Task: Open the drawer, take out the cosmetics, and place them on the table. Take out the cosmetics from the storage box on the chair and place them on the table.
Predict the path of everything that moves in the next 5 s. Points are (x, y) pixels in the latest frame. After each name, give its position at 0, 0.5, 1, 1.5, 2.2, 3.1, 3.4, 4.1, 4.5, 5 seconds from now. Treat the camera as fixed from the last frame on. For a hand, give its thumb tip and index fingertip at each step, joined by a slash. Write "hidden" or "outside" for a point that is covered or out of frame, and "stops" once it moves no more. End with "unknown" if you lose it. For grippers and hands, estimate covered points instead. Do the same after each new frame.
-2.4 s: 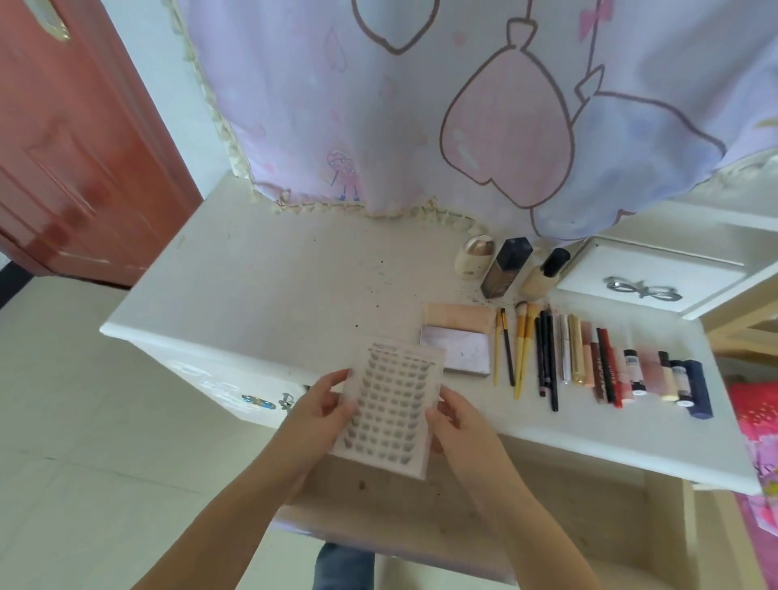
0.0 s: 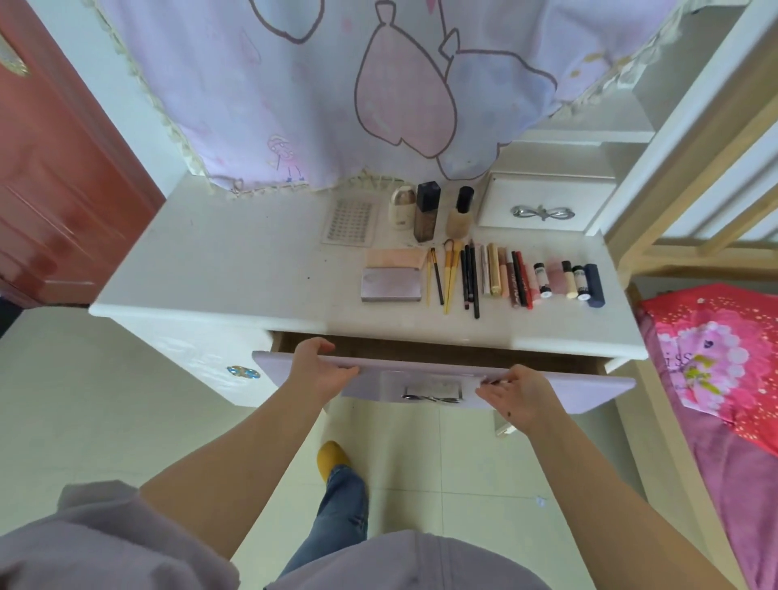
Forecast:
lavender vanity drawer: (435, 384) (433, 361) (428, 367) stops
left hand: (346, 345)/(331, 348) (350, 332)/(344, 334) (430, 315)/(424, 288) (446, 330)/(460, 301) outside unknown
right hand: (499, 382)/(494, 373) (500, 364)/(489, 365) (469, 345)/(488, 330) (476, 370)/(525, 351) outside unknown

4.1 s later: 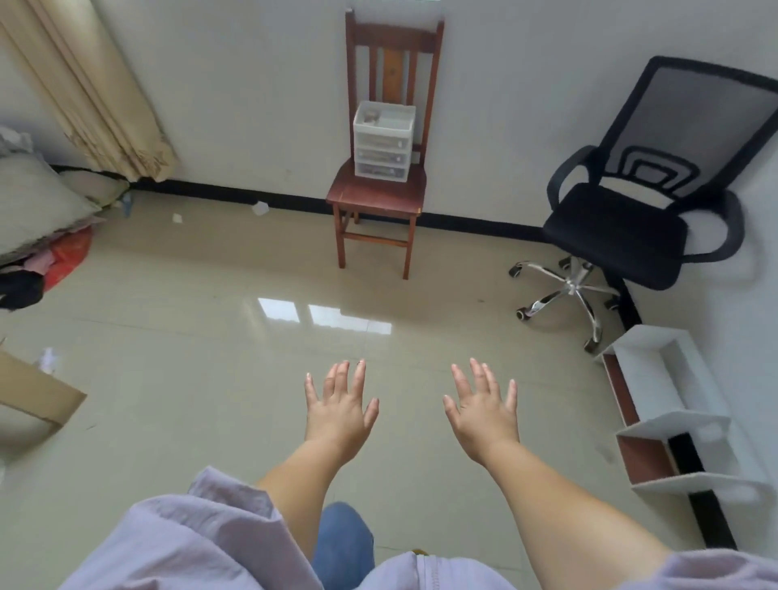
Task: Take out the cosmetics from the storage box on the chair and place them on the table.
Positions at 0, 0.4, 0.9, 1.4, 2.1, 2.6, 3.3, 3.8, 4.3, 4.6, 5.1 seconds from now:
small round white cosmetic jar: hidden (369, 118) (369, 118) (369, 118) (370, 123) (351, 108) (288, 177) (257, 392) outside outside hidden
pink square blush compact: hidden (373, 112) (373, 112) (373, 112) (372, 120) (373, 108) (292, 153) (219, 323) outside outside hidden
small translucent square case: hidden hidden hidden (369, 81) (369, 96) (371, 88) (290, 135) (214, 304) outside outside hidden
left hand: (373, 392)/(358, 353) (341, 242)/(330, 219) (349, 157)/(342, 142) (359, 110)/(354, 104) (364, 135)/(369, 128) (353, 111)/(350, 107) (296, 181)/(278, 178) (271, 392)/(244, 405) outside outside unknown
right hand: (448, 392)/(456, 360) (394, 247)/(401, 231) (391, 163)/(398, 154) (387, 112)/(390, 107) (367, 114)/(372, 115) (375, 108)/(374, 104) (302, 150)/(291, 145) (233, 310)/(207, 313) (10, 555)/outside outside unknown

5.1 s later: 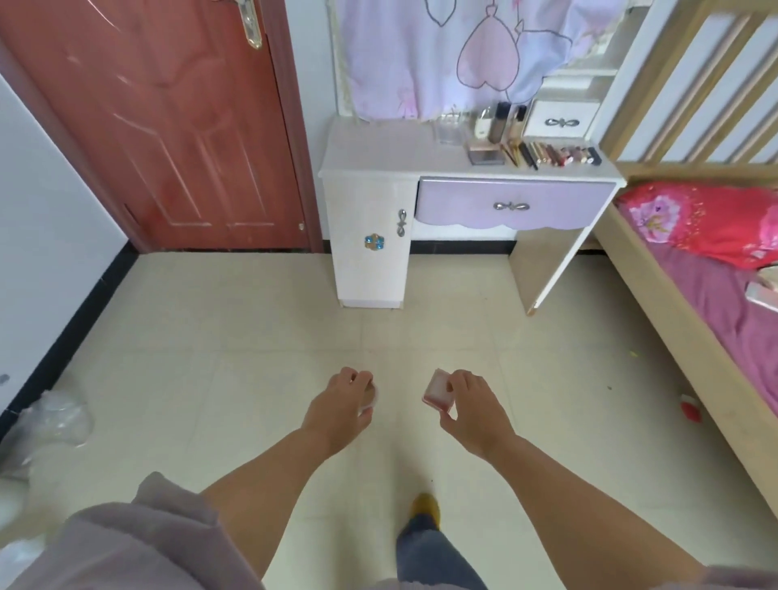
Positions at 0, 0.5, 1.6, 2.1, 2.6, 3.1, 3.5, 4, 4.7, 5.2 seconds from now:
small round white cosmetic jar: (367, 397) (407, 203) (436, 140) (437, 142) (437, 142) (437, 142) hidden hidden hidden hidden
pink square blush compact: (438, 393) (454, 208) (450, 149) (452, 148) (452, 148) (452, 148) hidden hidden hidden hidden
small translucent square case: (440, 386) (455, 201) (452, 143) (444, 161) (445, 155) hidden hidden hidden hidden hidden
left hand: (369, 404)/(368, 377) (407, 214)/(404, 201) (433, 156)/(430, 146) (422, 153)/(416, 154) (434, 138)/(435, 134) (502, 212)/(520, 213) (491, 337)/(517, 347) outside unknown
right hand: (443, 408)/(450, 387) (458, 218)/(463, 207) (449, 149)/(457, 151) (446, 171)/(450, 164) (477, 153)/(483, 156) (504, 241)/(525, 250) (460, 392)/(481, 420) outside unknown

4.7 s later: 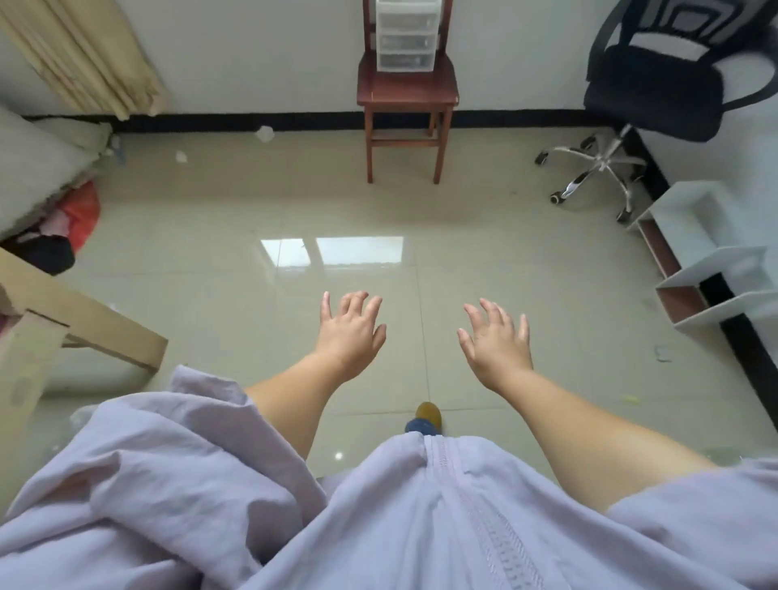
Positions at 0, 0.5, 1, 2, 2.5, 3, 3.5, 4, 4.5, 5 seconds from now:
rounded pink case: hidden hidden hidden hidden hidden (399, 23) (403, 41) (404, 23) (404, 46) (391, 26)
clear square eyeshadow compact with lettering: hidden hidden hidden hidden hidden (419, 39) (416, 45) (424, 17) (429, 43) (416, 24)
left hand: (381, 322)/(375, 295) (380, 166)/(374, 151) (388, 56)/(386, 47) (386, 24)/(391, 13) (389, 21)/(391, 13) (389, 22)/(392, 11) (401, 43)/(401, 36) (408, 16)/(404, 24) (407, 35)/(399, 45) (398, 18)/(394, 28)
right hand: (463, 329)/(469, 306) (446, 164)/(450, 156) (443, 63)/(448, 61) (412, 36)/(409, 38) (408, 35)/(407, 29) (411, 58)/(408, 58) (419, 46)/(417, 42) (419, 8)/(418, 18) (423, 32)/(424, 42) (412, 16)/(415, 23)

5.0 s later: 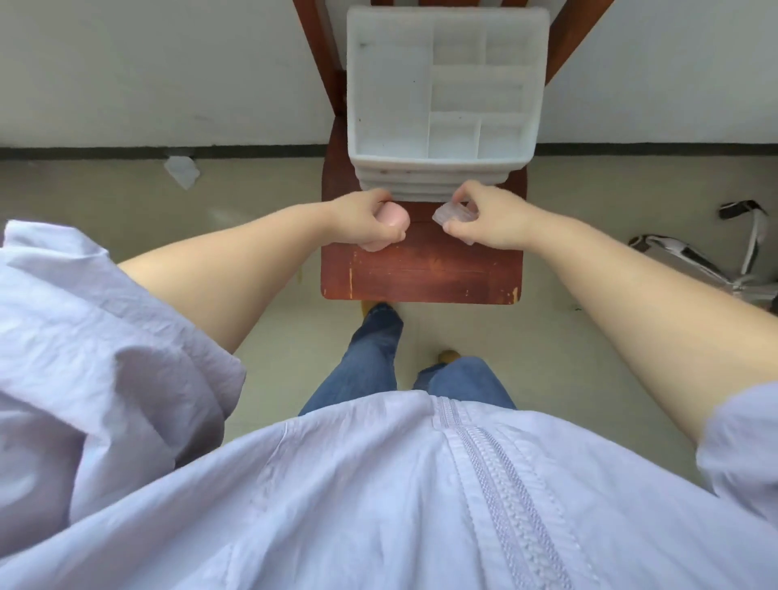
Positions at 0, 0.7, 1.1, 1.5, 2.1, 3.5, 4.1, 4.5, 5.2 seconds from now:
rounded pink case: (389, 221) (341, 450) outside outside outside outside outside outside outside
clear square eyeshadow compact with lettering: (455, 219) (389, 363) outside outside outside outside outside outside outside
left hand: (407, 236)/(397, 205) (369, 455)/(308, 439) outside outside outside outside outside outside outside
right hand: (444, 225)/(454, 201) (407, 375)/(386, 346) outside outside outside outside outside outside outside

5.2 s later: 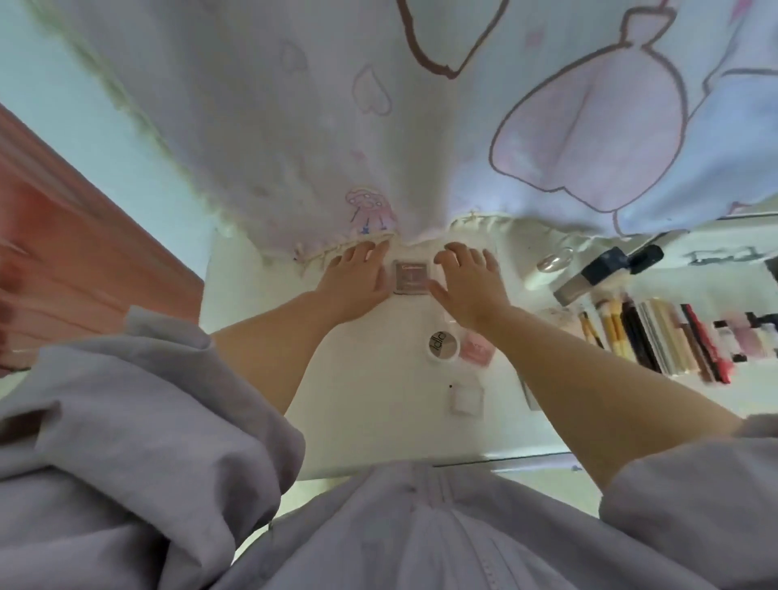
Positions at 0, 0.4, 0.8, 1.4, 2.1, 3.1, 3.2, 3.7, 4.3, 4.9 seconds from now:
left hand: (391, 280)/(384, 236) (494, 382)/(500, 332) outside unknown
right hand: (429, 278)/(437, 256) (542, 432)/(567, 402) outside unknown

